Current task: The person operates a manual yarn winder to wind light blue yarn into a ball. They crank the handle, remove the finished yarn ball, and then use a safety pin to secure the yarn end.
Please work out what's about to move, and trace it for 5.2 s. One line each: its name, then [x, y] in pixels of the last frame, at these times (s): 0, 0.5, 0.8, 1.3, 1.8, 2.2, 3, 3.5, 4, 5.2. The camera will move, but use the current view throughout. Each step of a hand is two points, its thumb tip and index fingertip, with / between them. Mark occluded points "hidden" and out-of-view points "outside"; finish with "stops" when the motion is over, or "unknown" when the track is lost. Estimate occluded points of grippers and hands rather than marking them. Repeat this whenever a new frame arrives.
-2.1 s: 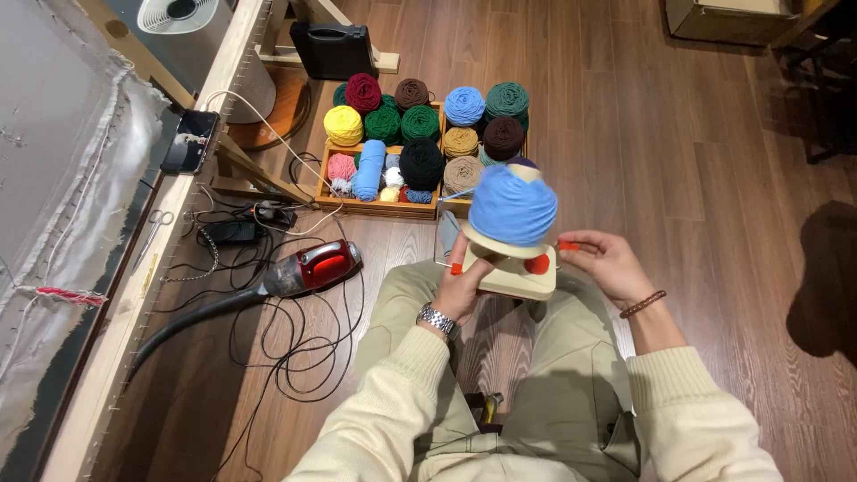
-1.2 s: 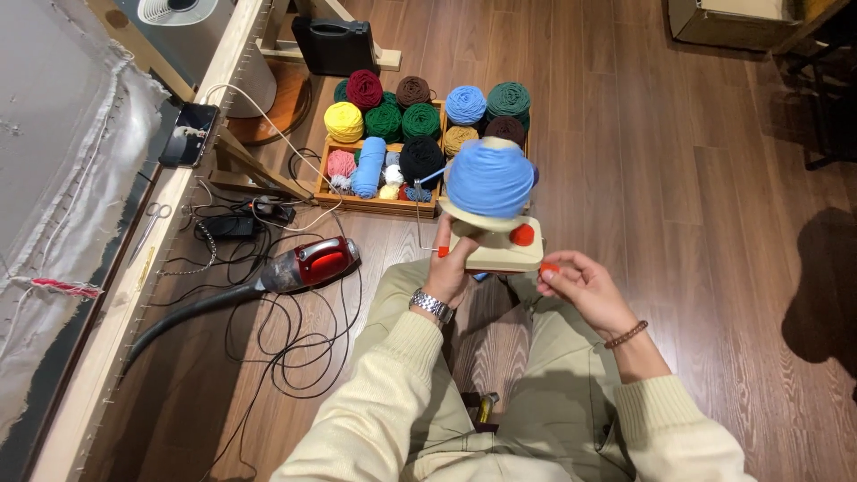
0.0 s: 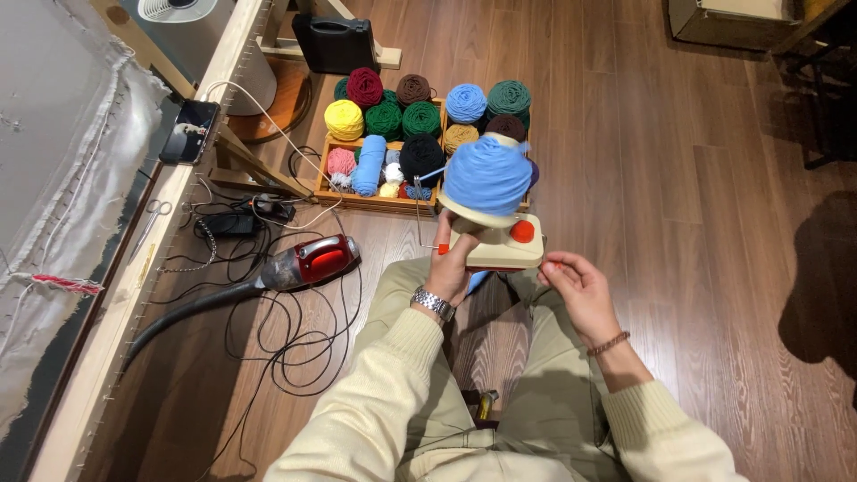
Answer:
cream and red manual yarn winder: [499, 241] [505, 250] [491, 238] [494, 243] [497, 247] [482, 235] [496, 244] [492, 238] [499, 249] [488, 241]
light blue yarn ball: [487, 177] [506, 188] [486, 178] [482, 176] [490, 189] [466, 170] [482, 181] [473, 172] [490, 189] [477, 175]
right hand: [548, 266]/[548, 253] [566, 213]/[572, 197] [559, 249]/[558, 234] [546, 257]/[549, 243] [560, 214]/[568, 198] [542, 269]/[543, 254] [568, 213]/[569, 199] [548, 252]/[547, 244] [568, 212]/[568, 202] [547, 242]/[549, 230]

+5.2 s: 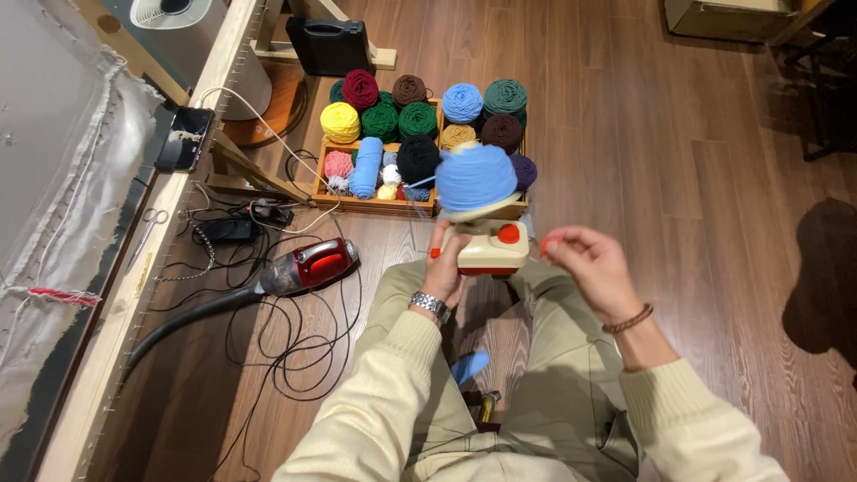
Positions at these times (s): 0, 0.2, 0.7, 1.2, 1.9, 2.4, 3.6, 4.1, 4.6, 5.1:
cream and red manual yarn winder: [487, 244] [484, 238] [499, 250] [489, 245] [487, 245] [501, 253] [502, 256] [484, 235] [486, 236] [480, 231]
light blue yarn ball: [475, 178] [468, 171] [487, 183] [481, 183] [475, 185] [497, 192] [497, 195] [466, 167] stops
left hand: [465, 237]/[456, 222] [463, 229]/[451, 214] [476, 243]/[468, 229] [470, 241]/[460, 222] [464, 241]/[450, 220] [478, 248]/[469, 230] [479, 248]/[471, 231] [462, 224]/[453, 208] stops
right hand: [547, 245]/[549, 233] [544, 269]/[542, 261] [557, 210]/[558, 202] [552, 256]/[551, 245] [533, 271]/[531, 265] [564, 207]/[565, 199] [572, 220]/[572, 210] [547, 266]/[544, 257] [541, 222]/[542, 214] [546, 233]/[546, 224]

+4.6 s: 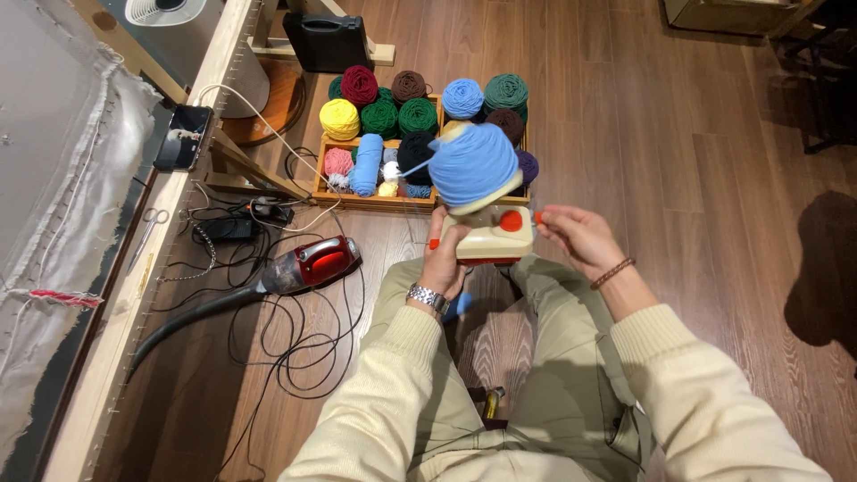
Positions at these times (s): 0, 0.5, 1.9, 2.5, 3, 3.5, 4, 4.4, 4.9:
cream and red manual yarn winder: [489, 233] [483, 228] [485, 228] [502, 246] [494, 233] [506, 244] [500, 236] [501, 237] [507, 241]
light blue yarn ball: [474, 165] [470, 163] [466, 164] [496, 184] [481, 172] [503, 180] [489, 167] [488, 167] [495, 176]
left hand: [466, 228]/[457, 209] [461, 225]/[451, 208] [466, 223]/[448, 199] [481, 242]/[472, 222] [469, 234]/[454, 214] [480, 240]/[472, 220] [478, 231]/[466, 216] [477, 232]/[464, 210] [486, 229]/[475, 210]
right hand: [544, 218]/[545, 210] [551, 230]/[550, 220] [546, 247]/[549, 247] [552, 219]/[555, 215] [567, 239]/[567, 229] [556, 222]/[557, 219] [573, 214]/[572, 209] [554, 245]/[551, 243] [583, 201]/[583, 195]

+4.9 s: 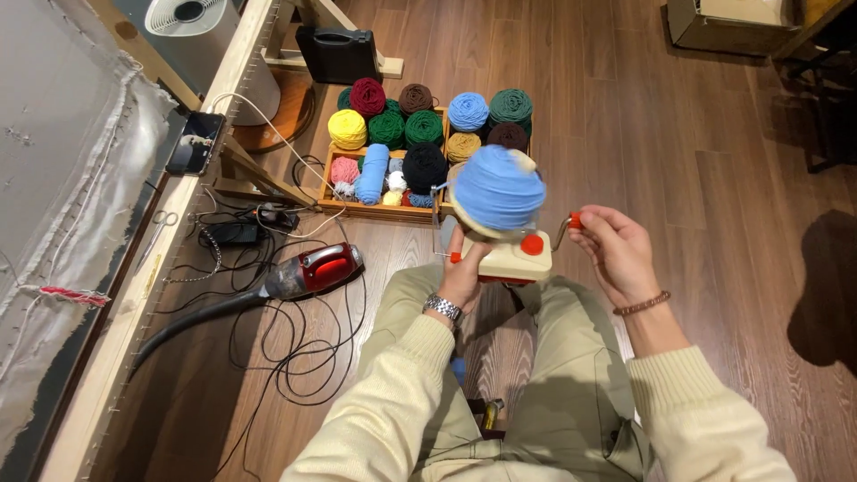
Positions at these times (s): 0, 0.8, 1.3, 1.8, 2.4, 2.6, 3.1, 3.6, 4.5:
cream and red manual yarn winder: [509, 253] [501, 256] [486, 236] [493, 243] [511, 252] [498, 239] [507, 248] [495, 237] [494, 243]
light blue yarn ball: [498, 189] [488, 189] [466, 169] [479, 173] [504, 183] [479, 169] [497, 176] [483, 169] [479, 176]
left hand: [488, 241]/[478, 222] [479, 247]/[471, 230] [464, 228]/[452, 210] [471, 235]/[460, 215] [503, 237]/[480, 218] [475, 225]/[462, 208] [487, 236]/[479, 220] [472, 230]/[463, 214] [472, 236]/[461, 218]
right hand: [584, 216]/[583, 209] [566, 207]/[566, 200] [549, 262]/[548, 254] [548, 250]/[547, 243] [589, 228]/[588, 217] [563, 270]/[562, 258] [576, 207]/[578, 195] [556, 271]/[555, 261] [554, 277]/[551, 267]

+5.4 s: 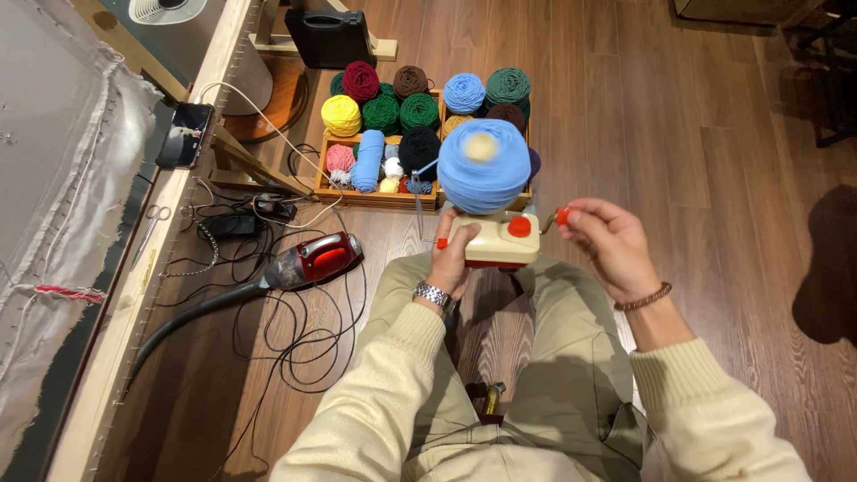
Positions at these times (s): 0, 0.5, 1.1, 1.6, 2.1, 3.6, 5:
right hand: [569, 215]/[568, 203] [554, 220]/[553, 211] [552, 246]/[549, 237] [555, 227]/[554, 219] [577, 231]/[573, 222] [558, 221]/[558, 215] [576, 199]/[572, 192]

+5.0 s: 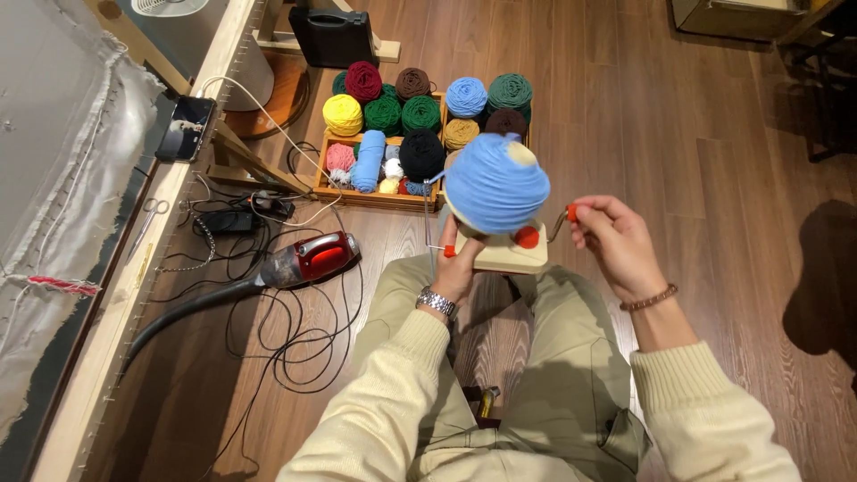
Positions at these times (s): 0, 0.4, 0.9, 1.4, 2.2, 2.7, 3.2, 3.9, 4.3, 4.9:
cream and red manual yarn winder: [505, 246] [492, 237] [504, 245] [487, 233] [501, 255] [486, 242] [505, 253] [485, 239] [501, 250] [488, 240]
light blue yarn ball: [497, 183] [485, 168] [496, 176] [468, 166] [498, 192] [475, 172] [486, 183] [472, 168] [487, 182] [476, 172]
left hand: [483, 243]/[469, 209] [470, 234]/[458, 208] [485, 241]/[471, 210] [470, 229]/[446, 194] [481, 251]/[471, 227] [464, 233]/[453, 216] [481, 243]/[472, 230] [462, 230]/[452, 217] [475, 243]/[465, 225] [463, 233]/[452, 218]
right hand: [580, 206]/[576, 200] [551, 266]/[548, 261] [568, 198]/[559, 198] [551, 256]/[545, 256] [571, 204]/[565, 203] [548, 268]/[542, 266] [566, 213]/[562, 214] [545, 264]/[541, 263] [560, 213]/[555, 213] [558, 241]/[554, 238]

